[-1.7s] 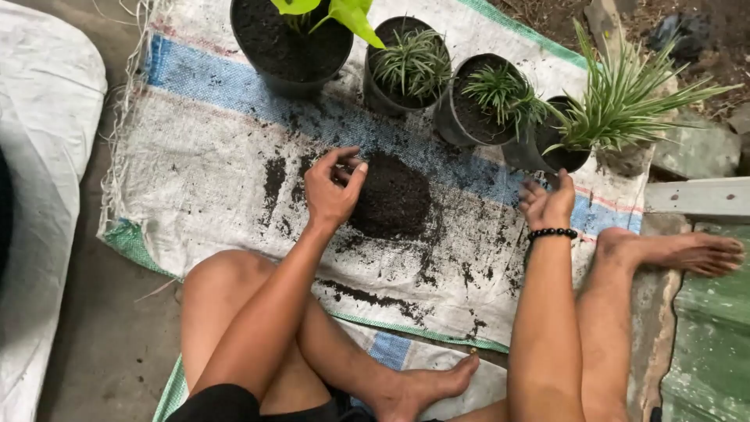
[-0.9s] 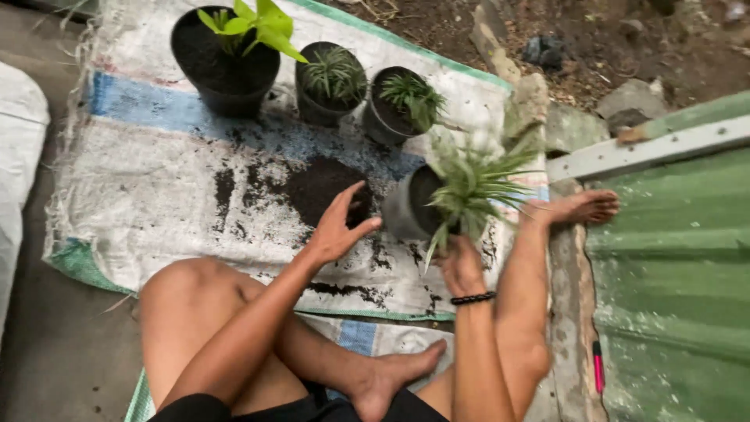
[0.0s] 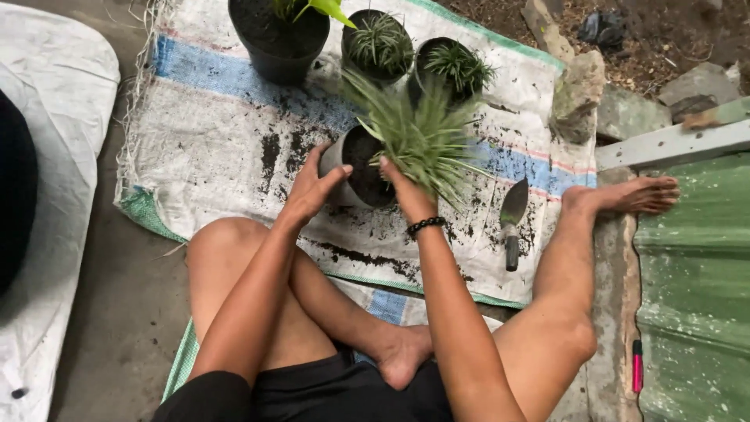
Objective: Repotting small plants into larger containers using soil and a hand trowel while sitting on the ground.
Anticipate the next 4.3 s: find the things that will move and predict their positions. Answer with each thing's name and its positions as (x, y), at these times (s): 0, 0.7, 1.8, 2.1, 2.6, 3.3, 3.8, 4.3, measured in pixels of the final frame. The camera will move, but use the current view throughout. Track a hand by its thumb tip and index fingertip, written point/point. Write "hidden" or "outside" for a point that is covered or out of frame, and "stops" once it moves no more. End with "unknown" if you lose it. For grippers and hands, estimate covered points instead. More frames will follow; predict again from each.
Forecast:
black plastic pot: (356, 168) (359, 159) (402, 180) (422, 211) (467, 208) (418, 165) (416, 160) (411, 167)
striped spider plant: (416, 141) (500, 149) (513, 199) stops
left hand: (357, 167)/(335, 144) (349, 158)/(328, 140) (360, 179)/(378, 161) (402, 198)/(403, 173) (392, 160)/(385, 154) (364, 139)/(353, 135) (372, 146)/(360, 137) (372, 151)/(359, 142)
right hand: (374, 157)/(397, 177) (461, 151)/(467, 157) (457, 194)/(442, 194) (457, 217)/(430, 204) (511, 216)/(490, 204) (389, 181)/(426, 159) (396, 164)/(435, 131) (412, 195)/(423, 130)

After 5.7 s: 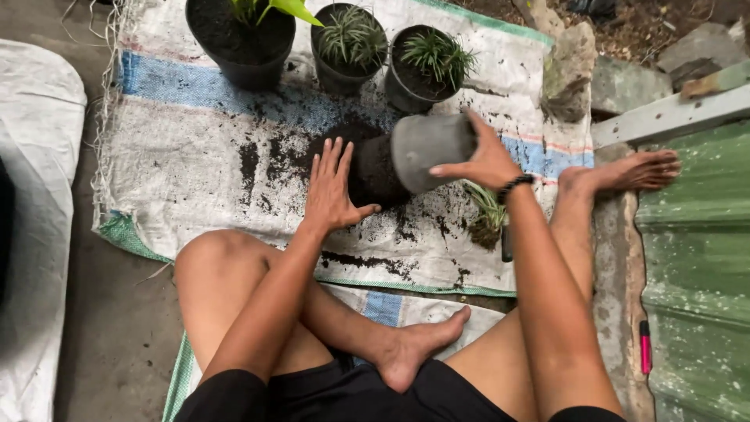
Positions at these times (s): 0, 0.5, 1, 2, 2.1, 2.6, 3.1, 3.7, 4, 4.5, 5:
black plastic pot: (434, 151) (485, 178) (472, 204) (461, 200) (441, 184) (314, 151) (321, 158) (324, 167) (325, 162) (341, 166) (341, 170)
hand trowel: (506, 238) (506, 238) (506, 238) (506, 238) (506, 238) (494, 223) (496, 182) (440, 184) (441, 180) (430, 202) (432, 205)
left hand: (378, 207)/(351, 143) (421, 186)/(416, 147) (418, 183)/(416, 150) (455, 165)/(443, 125) (452, 175)/(421, 151) (297, 151)/(291, 147) (302, 152)/(294, 153) (313, 153)/(293, 150) (311, 151)/(294, 151) (316, 141)/(301, 153) (316, 147)/(301, 158)
right hand: (424, 173)/(459, 107) (537, 184)/(500, 184) (517, 211)/(478, 207) (481, 217)/(452, 207) (458, 202)/(427, 196) (481, 225)/(502, 231) (480, 235)/(493, 229) (435, 222)/(455, 216) (440, 218)/(451, 209) (427, 218)/(438, 214) (438, 209)/(446, 212)

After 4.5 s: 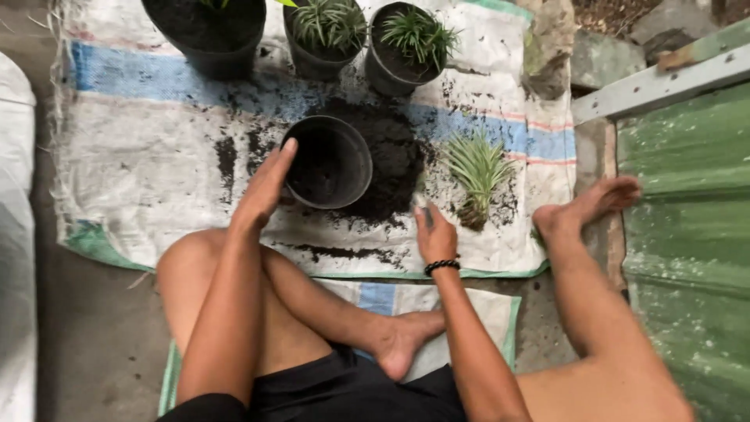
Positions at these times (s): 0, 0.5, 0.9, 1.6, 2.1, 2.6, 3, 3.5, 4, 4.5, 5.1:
hand trowel: (420, 193) (422, 196) (437, 173) (352, 171) (462, 146) (426, 150) (416, 176) (417, 184) (449, 163) (359, 154) (418, 216)
left hand: (298, 138)/(282, 150) (299, 145)/(282, 156) (284, 136)/(280, 142) (289, 150)/(303, 162) (306, 142)/(288, 149) (303, 141)/(284, 151) (310, 146)/(305, 152) (311, 142)/(297, 149) (312, 142)/(308, 149) (310, 142)/(304, 151) (308, 143)/(295, 152)
right hand: (418, 210)/(428, 205) (428, 200)/(436, 201) (464, 197)/(465, 196) (394, 180)/(392, 160) (474, 175)/(484, 180) (431, 178)/(439, 177) (416, 195)/(425, 195) (430, 202)/(433, 203) (489, 181)/(488, 180) (392, 176)/(396, 162) (408, 249)/(412, 246)

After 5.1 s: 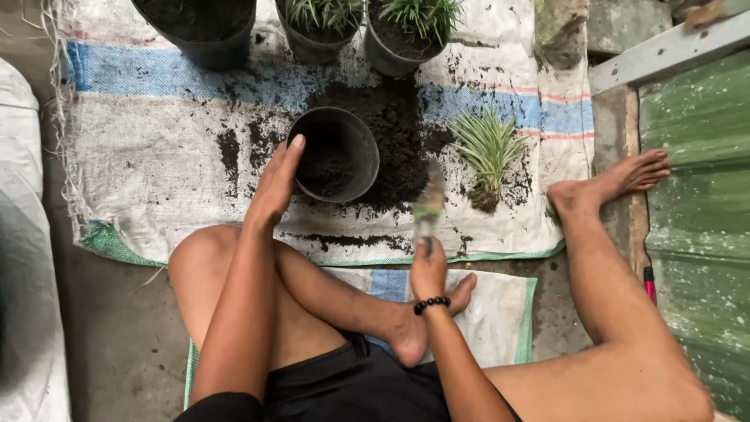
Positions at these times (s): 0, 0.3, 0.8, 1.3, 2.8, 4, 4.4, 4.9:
hand trowel: (429, 205) (403, 186) (449, 160) (358, 152) (457, 143) (433, 162) (444, 145) (430, 122)
left hand: (305, 134)/(294, 141) (309, 131)/(295, 141) (297, 140)/(304, 137) (296, 119)/(295, 129) (306, 126)/(292, 138) (303, 121)/(297, 133) (288, 136)/(315, 130) (307, 121)/(307, 132)
right hand: (420, 238)/(425, 234) (405, 203)/(404, 202) (568, 158)/(660, 169) (405, 182)/(406, 168) (449, 182)/(464, 168) (464, 191)/(464, 186) (509, 168)/(495, 157) (469, 184)/(475, 156)

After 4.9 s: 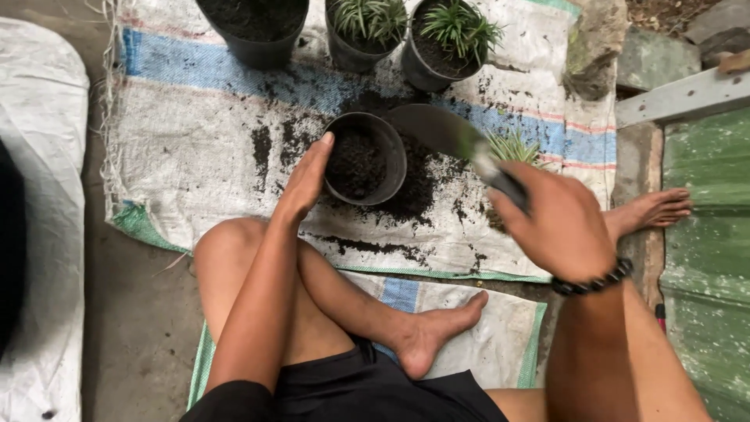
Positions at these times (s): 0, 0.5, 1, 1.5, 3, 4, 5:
hand trowel: (457, 138) (422, 219) (422, 203) (469, 179) (450, 144) (484, 170) (406, 179)
left hand: (343, 128)/(335, 138) (341, 127)/(333, 134) (339, 134)/(333, 143) (346, 129)/(335, 139) (341, 132)/(332, 141) (328, 143)/(337, 141) (343, 135)/(333, 144)
right hand: (492, 201)/(498, 175) (408, 253)/(416, 249) (435, 223)/(434, 219) (513, 211)/(505, 201) (454, 179)/(461, 174) (532, 207)/(524, 194) (454, 210)/(449, 195)

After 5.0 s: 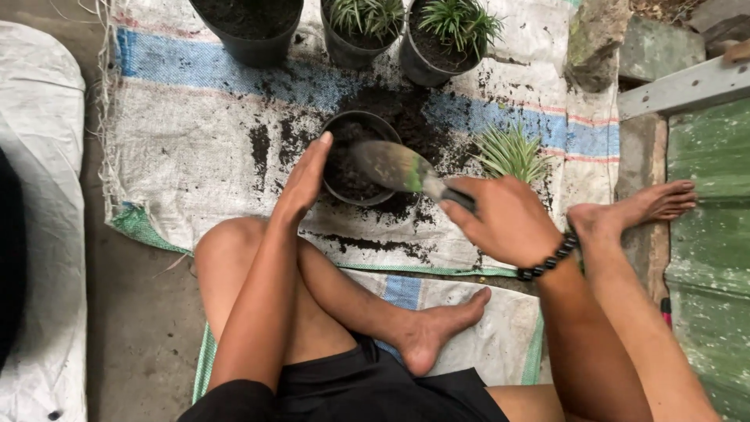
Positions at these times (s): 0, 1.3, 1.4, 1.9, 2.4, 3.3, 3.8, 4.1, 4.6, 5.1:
hand trowel: (408, 172) (499, 188) (488, 185) (456, 177) (418, 175) (469, 162) (418, 159) (420, 144) (403, 182) (472, 129)
left hand: (344, 127)/(334, 137) (337, 129)/(318, 141) (337, 130)/(318, 142) (332, 133)/(323, 135) (343, 126)/(327, 138) (338, 131)/(326, 140) (339, 126)/(331, 134) (321, 140)/(342, 130) (328, 132)/(328, 139) (323, 133)/(321, 138)
right hand: (457, 204)/(451, 188) (578, 211)/(635, 196) (580, 214)/(643, 196) (574, 219)/(661, 193) (440, 215)/(455, 218) (530, 187)/(517, 179) (478, 156)/(466, 159) (473, 141)/(475, 137) (472, 198)/(459, 190) (488, 177)/(494, 151)

